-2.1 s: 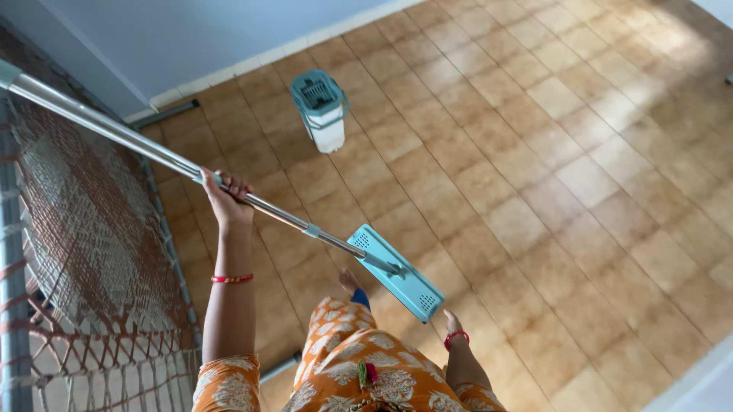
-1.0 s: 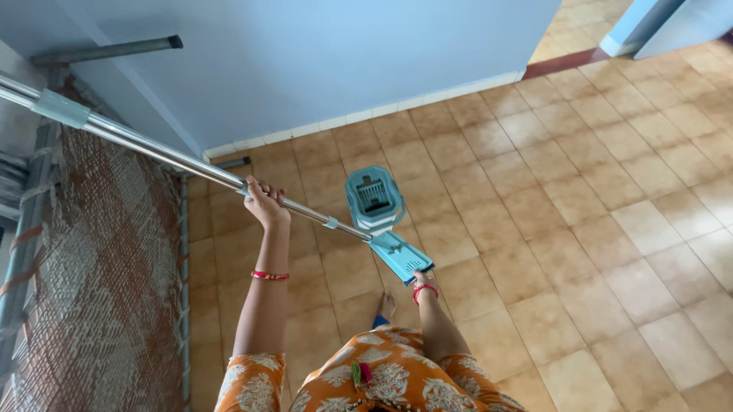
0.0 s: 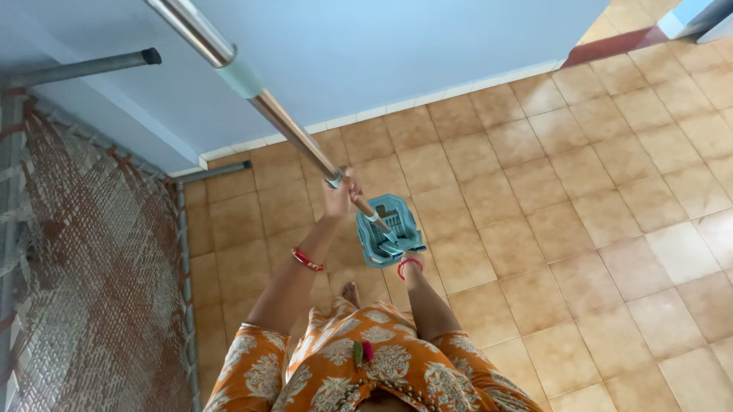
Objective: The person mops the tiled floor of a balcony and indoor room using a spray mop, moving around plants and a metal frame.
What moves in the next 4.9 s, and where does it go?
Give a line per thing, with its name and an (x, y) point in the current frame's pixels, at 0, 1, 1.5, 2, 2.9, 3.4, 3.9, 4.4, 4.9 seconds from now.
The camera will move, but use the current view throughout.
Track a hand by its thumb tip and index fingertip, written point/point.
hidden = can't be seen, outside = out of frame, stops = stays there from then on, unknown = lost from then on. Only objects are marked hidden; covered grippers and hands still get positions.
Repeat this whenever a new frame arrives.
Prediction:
teal flat mop with steel handle: (338, 183) (406, 188) (393, 176) (395, 172) (412, 162) (405, 169) (396, 199) (429, 159) (430, 155)
left hand: (349, 169)/(347, 182) (403, 202)/(395, 187) (396, 198)/(390, 189) (396, 202)/(391, 185) (386, 200)/(377, 182) (380, 202)/(375, 184) (381, 197)/(380, 185) (391, 197)/(393, 184) (405, 217)/(401, 192)
right hand: (383, 238)/(390, 234) (384, 179)/(386, 187) (372, 167)/(378, 174) (369, 165)/(377, 176) (385, 161)/(388, 163) (382, 167)/(380, 161) (383, 184)/(383, 185) (408, 147)/(411, 143) (411, 142)/(422, 130)

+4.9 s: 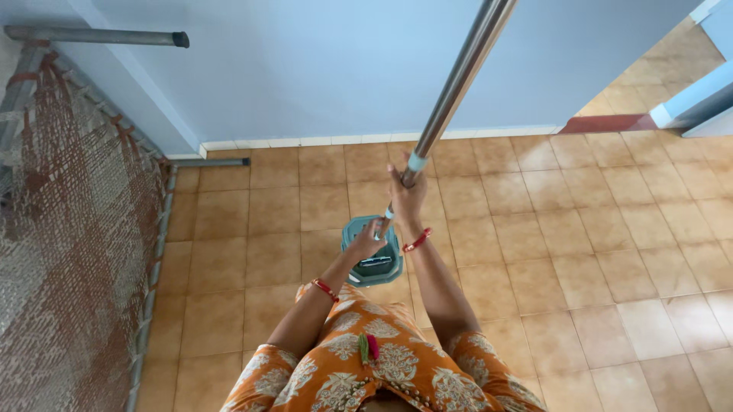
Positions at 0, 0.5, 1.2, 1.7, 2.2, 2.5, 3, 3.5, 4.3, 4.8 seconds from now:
teal flat mop with steel handle: (408, 177) (405, 174) (396, 152) (393, 155) (395, 159) (384, 188) (408, 215) (423, 192) (388, 195) (412, 161)
left hand: (388, 239)/(382, 214) (396, 215)/(390, 207) (392, 197)/(385, 193) (389, 190)/(382, 187) (390, 190)/(383, 187) (400, 201)/(392, 183) (404, 222)/(395, 230) (417, 212)/(411, 215) (399, 207)/(394, 207) (421, 193)/(418, 186)
right hand: (391, 168)/(400, 155) (398, 110)/(398, 112) (385, 67)/(394, 91) (390, 51)/(398, 73) (395, 60)/(403, 81) (375, 115)/(385, 137) (383, 192)/(390, 213) (401, 168)/(407, 199) (378, 190)/(381, 203) (397, 150)/(408, 172)

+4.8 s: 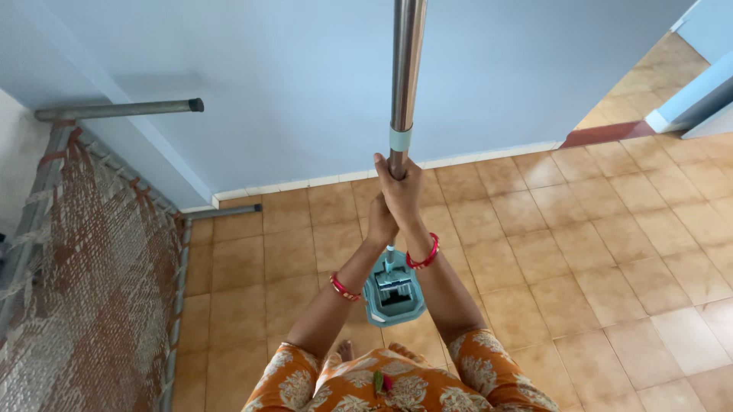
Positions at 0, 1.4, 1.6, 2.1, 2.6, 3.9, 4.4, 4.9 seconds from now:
teal flat mop with steel handle: (397, 169) (315, 214) (311, 215) (306, 244) (267, 307) outside outside outside
left hand: (408, 202)/(406, 196) (330, 216)/(324, 219) (328, 214)/(323, 216) (327, 246)/(325, 236) (292, 298)/(277, 291) outside outside outside
right hand: (378, 155)/(388, 177) (298, 180)/(306, 187) (290, 184)/(299, 189) (302, 207)/(305, 196) (309, 288)/(295, 286) outside outside outside

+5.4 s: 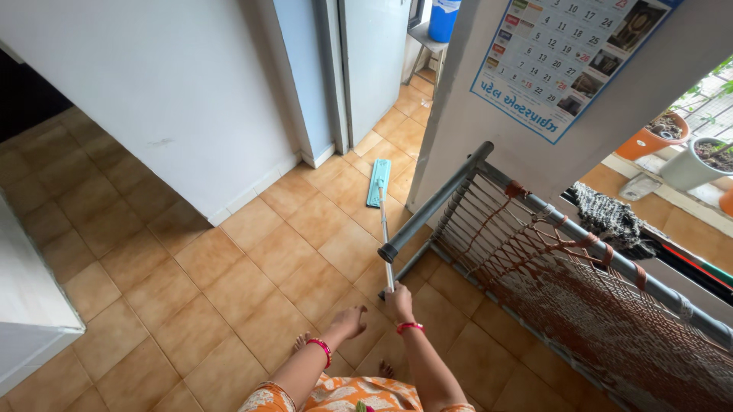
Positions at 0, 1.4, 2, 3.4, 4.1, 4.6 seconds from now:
teal flat mop with steel handle: (388, 265) (314, 220) (311, 201) (295, 211) (293, 224) (280, 272)
left hand: (369, 326)/(368, 307) (320, 252)/(319, 250) (322, 239)/(321, 234) (315, 239)/(308, 238) (315, 248)/(310, 251) (310, 285)/(306, 291)
right hand: (389, 285)/(393, 280) (309, 260)/(311, 255) (312, 237)/(314, 233) (305, 260)/(313, 244) (309, 269)/(310, 254) (310, 313)/(306, 299)

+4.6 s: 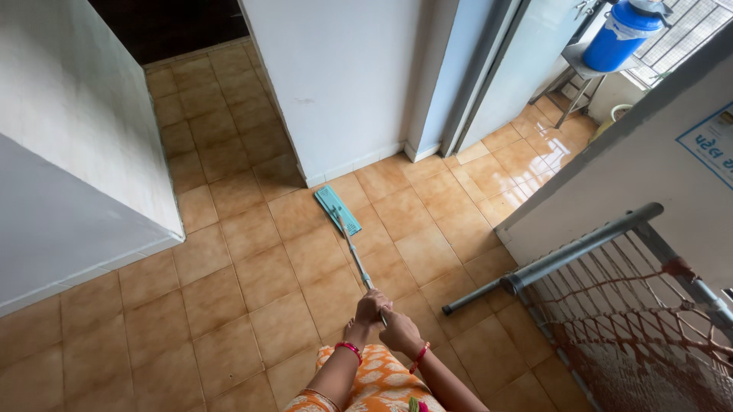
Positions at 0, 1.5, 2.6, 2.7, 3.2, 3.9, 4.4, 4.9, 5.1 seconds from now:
teal flat mop with steel handle: (365, 278) (363, 225) (394, 231) (390, 232) (372, 224) (394, 255) (395, 263) (404, 265) (411, 275)
woven cot with metal frame: (641, 320) (653, 327) (553, 330) (537, 336) (519, 339) (546, 368) (538, 367) outside outside
left hand: (393, 301)/(388, 306) (400, 217)/(391, 219) (436, 237)/(449, 220) (440, 234)/(447, 221) (410, 216)/(415, 217) (448, 263)/(453, 260) (453, 275)/(457, 269) (448, 278)/(451, 277) (455, 297)/(461, 295)
right hand: (388, 331)/(384, 314) (493, 260)/(494, 264) (356, 363)/(368, 368) (332, 369)/(347, 374) (289, 367)/(300, 367) outside outside (310, 408)/(320, 411) outside

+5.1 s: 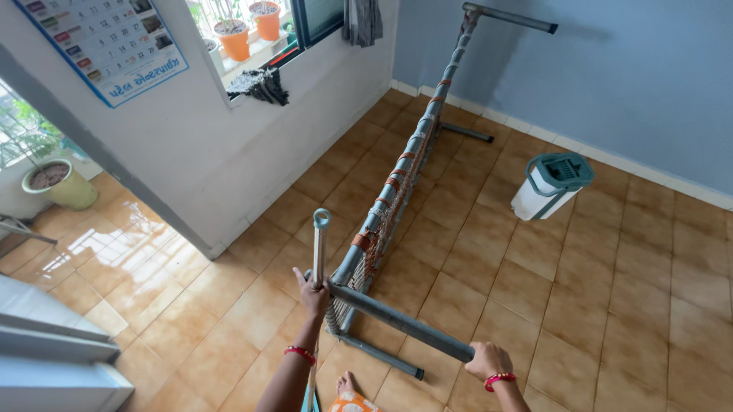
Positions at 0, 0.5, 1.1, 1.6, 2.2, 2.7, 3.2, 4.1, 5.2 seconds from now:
teal flat mop with steel handle: (316, 320) (337, 290) (346, 287) (375, 357) (280, 377) (213, 363) (192, 325) (205, 260) (131, 287)
woven cot with metal frame: (401, 189) (402, 170) (396, 169) (391, 173) stops
left hand: (328, 274)/(325, 270) (350, 233)/(345, 232) (360, 233)/(357, 230) (393, 346)/(393, 339) (309, 362)/(299, 373) (245, 355)/(239, 360) (233, 319)/(223, 322) (238, 282)/(235, 280) (160, 310)/(160, 307)
right hand: (472, 361)/(470, 354) (485, 303)/(483, 296) (481, 282)/(486, 254) (435, 332)/(404, 326) outside outside (188, 366)/(191, 366) (189, 260)/(193, 264) (66, 324)/(69, 324)

